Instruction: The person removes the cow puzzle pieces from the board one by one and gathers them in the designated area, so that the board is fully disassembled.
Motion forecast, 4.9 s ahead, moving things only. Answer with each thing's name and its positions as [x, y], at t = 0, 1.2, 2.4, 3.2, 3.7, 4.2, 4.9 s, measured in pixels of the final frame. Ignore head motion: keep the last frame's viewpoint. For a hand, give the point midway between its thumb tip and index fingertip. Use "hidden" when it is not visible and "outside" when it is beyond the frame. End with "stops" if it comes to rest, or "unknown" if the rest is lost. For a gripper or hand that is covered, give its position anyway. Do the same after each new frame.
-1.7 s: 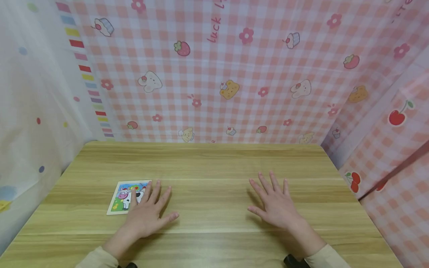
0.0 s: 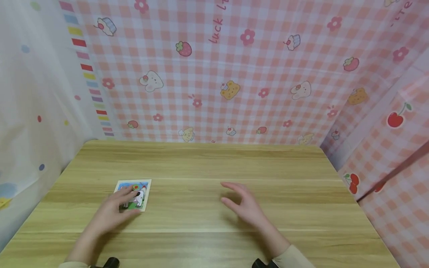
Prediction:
wooden cow puzzle board: [131, 196] [189, 199] [213, 201] stops
blue puzzle piece with red patch: [124, 185] [182, 189] [204, 191] stops
blue puzzle piece with yellow and green patches: [135, 187] [192, 190] [215, 191] stops
blue puzzle piece with pink windmill: [143, 187] [200, 191] [224, 191] stops
left hand: [143, 198] [194, 204] [207, 204] stops
right hand: [221, 189] [218, 177] [216, 180] [203, 185] [201, 187] stops

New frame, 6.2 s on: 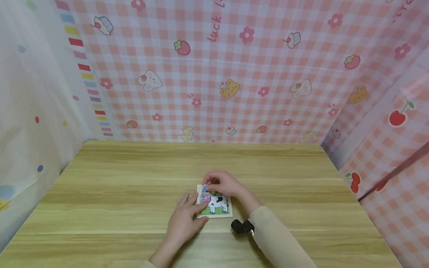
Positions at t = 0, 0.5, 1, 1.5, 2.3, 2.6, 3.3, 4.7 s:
blue puzzle piece with red patch: [204, 188] [225, 185] [252, 184] [264, 185] stops
left hand: [208, 207] [208, 203] [206, 196] [206, 200] stops
right hand: [204, 184] [224, 180] [249, 179] [259, 180] [259, 179] [259, 179] [263, 175] [216, 187]

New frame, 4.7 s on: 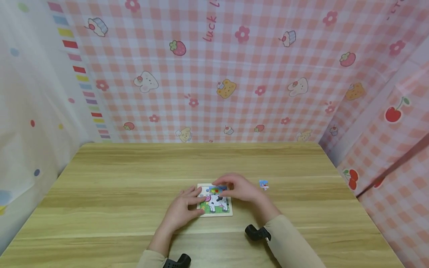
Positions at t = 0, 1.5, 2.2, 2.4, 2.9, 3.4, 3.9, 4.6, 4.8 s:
blue puzzle piece with yellow and green patches: [214, 191] [213, 189] [213, 189] [213, 189] [213, 188] [215, 185] [232, 183] [268, 182] [273, 184]
right hand: [215, 187] [208, 189] [208, 186] [208, 187] [208, 187] [210, 183] [226, 181] [260, 179] [266, 179]

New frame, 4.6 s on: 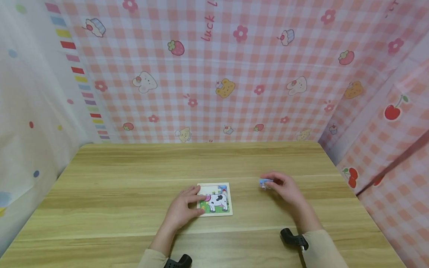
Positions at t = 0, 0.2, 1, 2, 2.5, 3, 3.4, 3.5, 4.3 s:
blue puzzle piece with yellow and green patches: [267, 182] [273, 183] stops
right hand: [260, 178] [266, 179] [272, 178] [269, 178] [268, 178] [272, 175] [271, 172] [267, 173] [235, 182]

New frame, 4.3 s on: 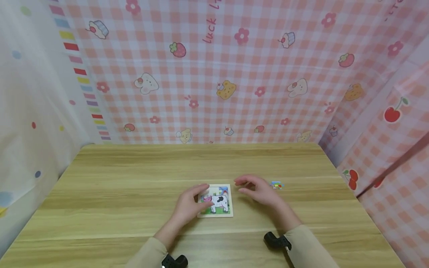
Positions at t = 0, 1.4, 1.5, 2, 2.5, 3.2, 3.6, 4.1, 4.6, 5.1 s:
blue puzzle piece with pink windmill: [224, 191] [224, 191] [224, 191] [224, 190] [225, 189] [224, 188] [226, 187] [241, 187] [264, 189] [278, 189]
left hand: [210, 192] [213, 203] [213, 203] [213, 202] [213, 202] [213, 203] [213, 203] [213, 202] [213, 202] [211, 198]
right hand: [235, 184] [222, 189] [221, 190] [221, 192] [221, 192] [219, 188] [221, 185] [237, 184] [259, 184] [272, 184]

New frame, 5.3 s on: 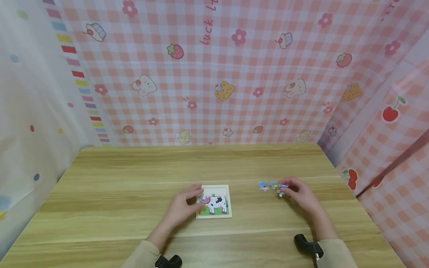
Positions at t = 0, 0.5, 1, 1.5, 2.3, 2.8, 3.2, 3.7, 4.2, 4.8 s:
right hand: [275, 184] [282, 181] [282, 179] [281, 179] [284, 177] [272, 175] [247, 180] [221, 186] [207, 193] [204, 195]

